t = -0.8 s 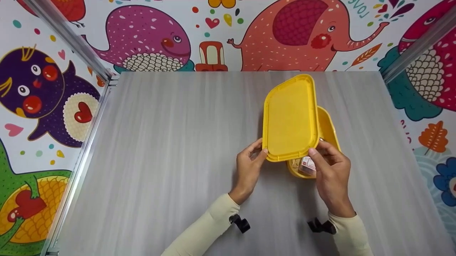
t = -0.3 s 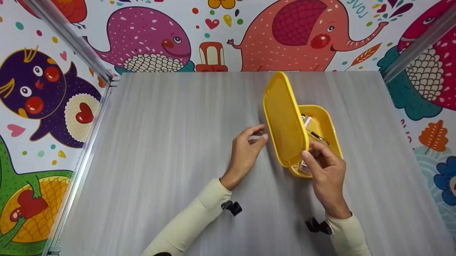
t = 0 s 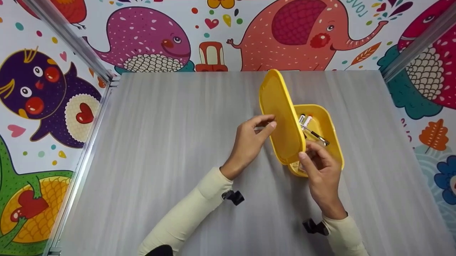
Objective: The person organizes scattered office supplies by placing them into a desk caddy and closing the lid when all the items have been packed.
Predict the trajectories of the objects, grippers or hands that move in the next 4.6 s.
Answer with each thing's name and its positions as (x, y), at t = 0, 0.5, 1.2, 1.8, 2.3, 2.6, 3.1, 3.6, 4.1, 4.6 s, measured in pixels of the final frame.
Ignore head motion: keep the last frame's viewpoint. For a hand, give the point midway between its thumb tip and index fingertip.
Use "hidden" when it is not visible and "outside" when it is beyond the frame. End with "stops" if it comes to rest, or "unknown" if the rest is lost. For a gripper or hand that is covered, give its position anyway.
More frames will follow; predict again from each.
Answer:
yellow plastic lid: (282, 118) (278, 117) (277, 118) (285, 119) (294, 124) (297, 129) (304, 135) (311, 137) (313, 138) hidden
left hand: (275, 123) (280, 110) (270, 112) (264, 117) (266, 123) (269, 128) (278, 132) (284, 135) (288, 138) unknown
right hand: (300, 151) (288, 154) (275, 159) (309, 137) (322, 140) (325, 143) (333, 147) (341, 148) (342, 150) unknown

